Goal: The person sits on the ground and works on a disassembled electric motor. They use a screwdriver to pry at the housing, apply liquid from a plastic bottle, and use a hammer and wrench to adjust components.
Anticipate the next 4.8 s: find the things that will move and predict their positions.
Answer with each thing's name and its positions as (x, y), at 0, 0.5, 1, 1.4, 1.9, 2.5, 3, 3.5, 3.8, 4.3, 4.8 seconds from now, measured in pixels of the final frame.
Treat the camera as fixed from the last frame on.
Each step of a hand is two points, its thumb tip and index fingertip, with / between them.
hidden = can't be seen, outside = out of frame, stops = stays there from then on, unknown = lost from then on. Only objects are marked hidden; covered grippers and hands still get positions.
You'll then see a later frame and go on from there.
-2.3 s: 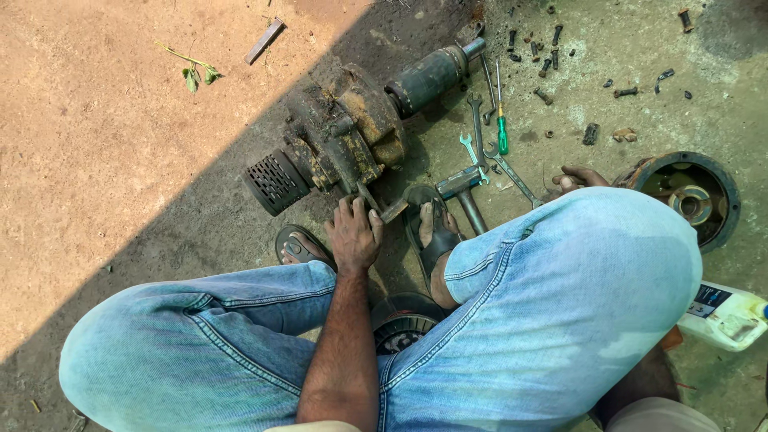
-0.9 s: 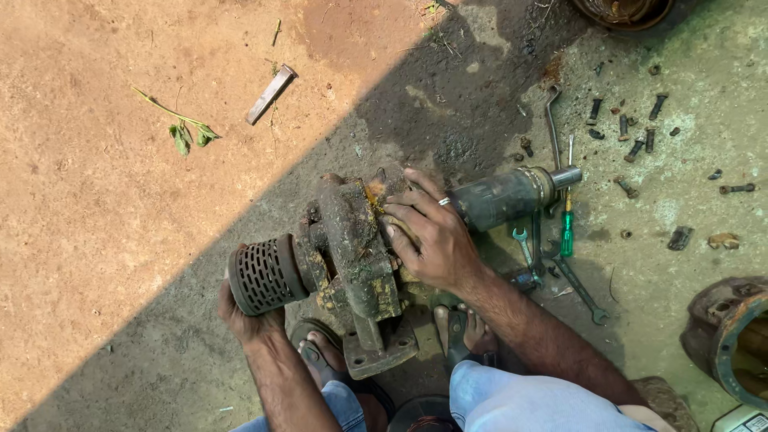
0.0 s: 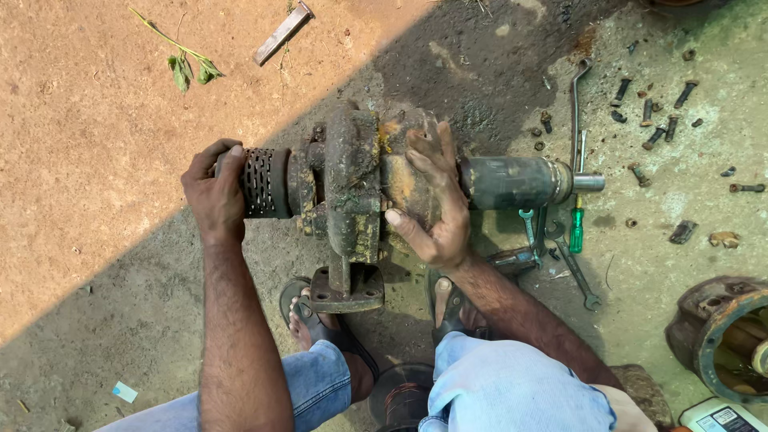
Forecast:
rusty pump assembly with rotor shaft: (382, 186) (360, 163) (370, 147) (380, 159) (373, 158) (396, 182) stops
white plastic oil bottle: (724, 419) (724, 419) (724, 419) (724, 419) (724, 419) (724, 419) (724, 419) outside outside (495, 255) (484, 228)
blue bottle cap: outside outside outside outside outside outside outside outside hidden (435, 263) (380, 227)
left hand: (239, 153)/(238, 147) (228, 236)/(241, 222) (203, 180)/(224, 165) (216, 172)/(231, 152) (235, 204)/(234, 174) (221, 146)/(208, 119) unknown
right hand: (391, 213)/(407, 160) (351, 136)/(343, 90) (383, 97)/(389, 62) (408, 146)/(419, 110) (420, 170)/(422, 135) (591, 324)/(610, 300) outside outside outside (511, 297)/(580, 214) (483, 290)/(504, 149)

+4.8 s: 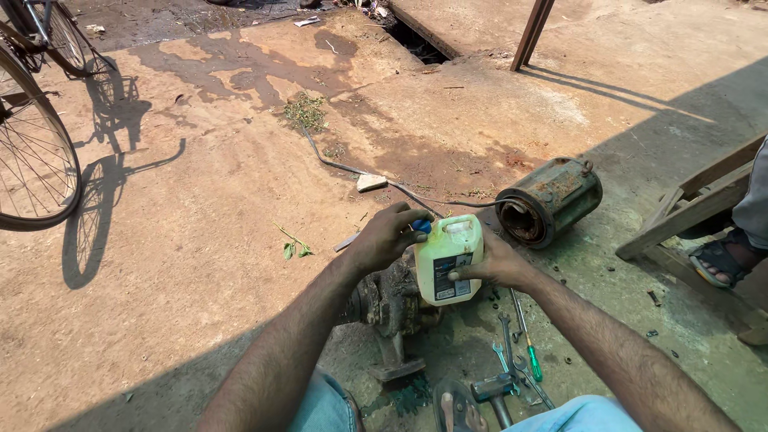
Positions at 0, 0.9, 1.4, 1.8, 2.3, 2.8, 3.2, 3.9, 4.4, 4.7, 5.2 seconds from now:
white plastic oil bottle: (449, 260) (461, 257) (447, 259) (440, 253) (440, 253) (436, 252) (436, 253) (438, 254) (438, 254) (437, 253) (436, 270)
blue bottle cap: (421, 226) (355, 244) (347, 249) (345, 247) (345, 243) (344, 240) (343, 240) (341, 240) (340, 241) (339, 240) (339, 235)
left hand: (425, 238)/(430, 218) (361, 260)/(355, 243) (353, 264)/(346, 245) (350, 260)/(342, 245) (349, 257)/(340, 241) (348, 256)/(339, 238) (346, 256)/(337, 239) (344, 256)/(336, 236) stops
right hand: (452, 277)/(452, 228) (480, 273)/(461, 234) (470, 267)/(436, 234) (460, 258)/(423, 231) (453, 250)/(421, 231) (451, 247)/(418, 232) (451, 251)/(418, 232) (457, 251)/(421, 232) (456, 250)/(421, 232) (456, 251)/(420, 231) (451, 269)/(416, 250)

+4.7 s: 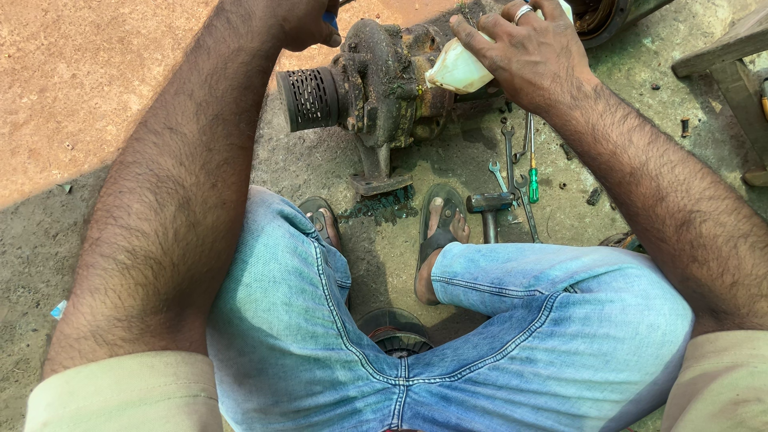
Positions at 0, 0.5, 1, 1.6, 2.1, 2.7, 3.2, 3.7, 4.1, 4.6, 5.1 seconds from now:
white plastic oil bottle: (466, 65) (458, 89) (462, 102) (458, 105) (460, 105) (457, 106) (457, 108) (454, 110) (456, 109) (459, 100) (457, 98)
blue bottle cap: (330, 20) (331, 12) (324, 10) (323, 11) (322, 12) (321, 13) (323, 13) (321, 15) (320, 20) (386, 46) (411, 68)
left hand: (336, 47)/(328, 8) (334, 40)/(319, 9) (326, 33)/(304, 9) unknown
right hand: (496, 63)/(456, 18) (482, 87)/(443, 49) (481, 106)/(443, 68) (478, 105)/(437, 74) (481, 108)/(440, 73) (477, 111)/(437, 75) (476, 105)/(437, 76) (477, 109)/(433, 78) (479, 123)/(447, 76) (468, 129)/(481, 59) (461, 129)/(476, 60)

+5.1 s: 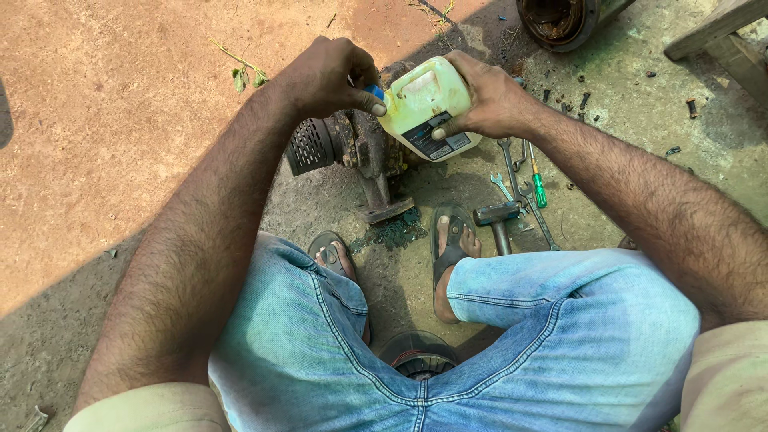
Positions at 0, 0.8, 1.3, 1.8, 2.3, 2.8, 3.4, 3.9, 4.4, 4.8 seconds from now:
white plastic oil bottle: (431, 109) (427, 105) (426, 102) (423, 102) (440, 90) (620, 114) (629, 231) (626, 240) stops
blue bottle cap: (374, 92) (374, 100) (375, 84) (373, 80) (390, 59) (615, 63) (663, 205) (663, 222) stops
left hand: (381, 109)/(371, 86) (380, 93)/(362, 90) (381, 95)/(363, 83) (380, 88)/(360, 86) (387, 79)/(374, 60) (346, 102)/(335, 84) (345, 112)/(334, 91) (328, 107)/(319, 90) (333, 112)/(324, 98) (346, 108)/(338, 99)
right hand: (437, 139)/(440, 69) (433, 134)/(437, 64) (433, 131)/(436, 61) (430, 131)/(437, 59) (447, 113)/(459, 42) (617, 136)/(662, 91) (613, 244)/(668, 247) (589, 261)/(616, 247) (518, 198)/(526, 192) (514, 202)/(522, 194)

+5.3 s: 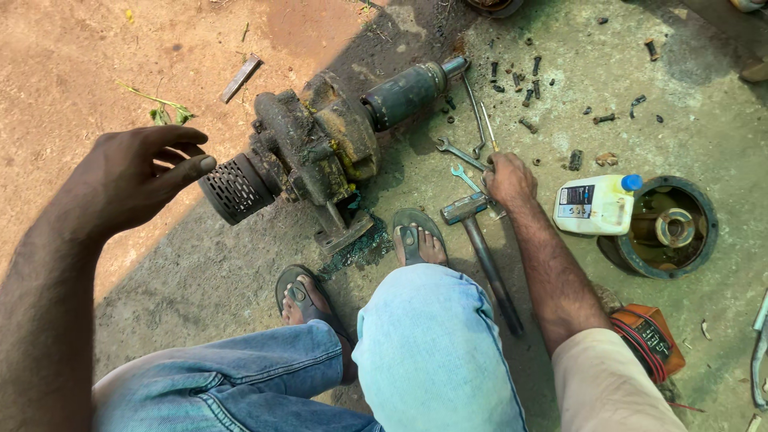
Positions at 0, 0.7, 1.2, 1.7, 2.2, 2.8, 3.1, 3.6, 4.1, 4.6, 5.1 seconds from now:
dark open-ended wrench: (468, 158) (470, 145) (429, 79) (361, 181) (333, 160) (334, 165) (334, 164) (336, 169) (342, 169) (352, 150) (365, 175)
left hand: (207, 166)/(200, 146) (213, 162)/(205, 138) (262, 155)/(239, 125) (254, 170)/(228, 135) (263, 161)/(236, 123) (268, 158)/(243, 122) (273, 162)/(246, 124) (265, 162)/(240, 127) (270, 160)/(267, 146) (347, 180)/(315, 120) (361, 208)/(350, 166)
right hand: (489, 176)/(494, 160) (478, 157)/(488, 162) (461, 114)/(457, 81) (365, 198)/(363, 180) (348, 164)/(347, 155) (348, 180)/(348, 165) (349, 176)/(347, 163) (342, 182)/(343, 167) (349, 179)/(356, 170) (359, 171)/(350, 126) (494, 179)/(505, 185)

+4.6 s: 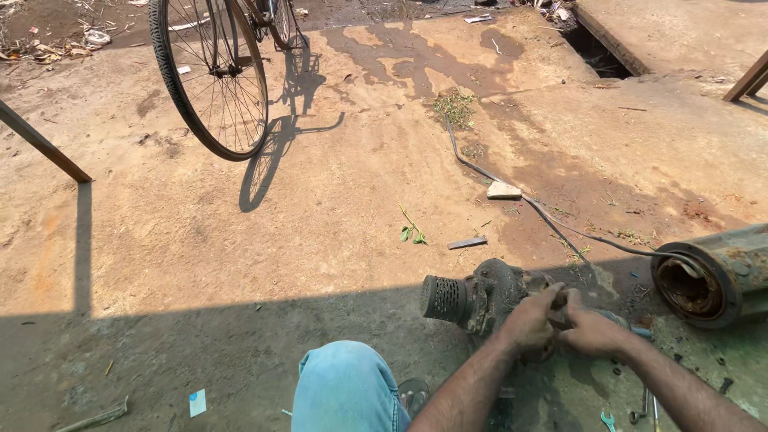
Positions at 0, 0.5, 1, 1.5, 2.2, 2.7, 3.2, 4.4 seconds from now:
dark open-ended wrench: (559, 319) (584, 335) (586, 335) (593, 337) (605, 341) (603, 346) (595, 350) (586, 362)
metal-handled hammer: outside outside outside (743, 414) (743, 334) (697, 355) (689, 384) (659, 391)
left hand: (564, 332)/(565, 284) (569, 355)/(584, 322) (575, 359)/(588, 324) (601, 344)/(591, 333) (589, 342)/(594, 331) (586, 341)/(594, 334) (583, 345)/(588, 339) (578, 346)/(580, 343)
right hand: (553, 336)/(559, 305) (671, 428)/outside outside outside (748, 402)/outside (731, 428)/(750, 414) outside outside

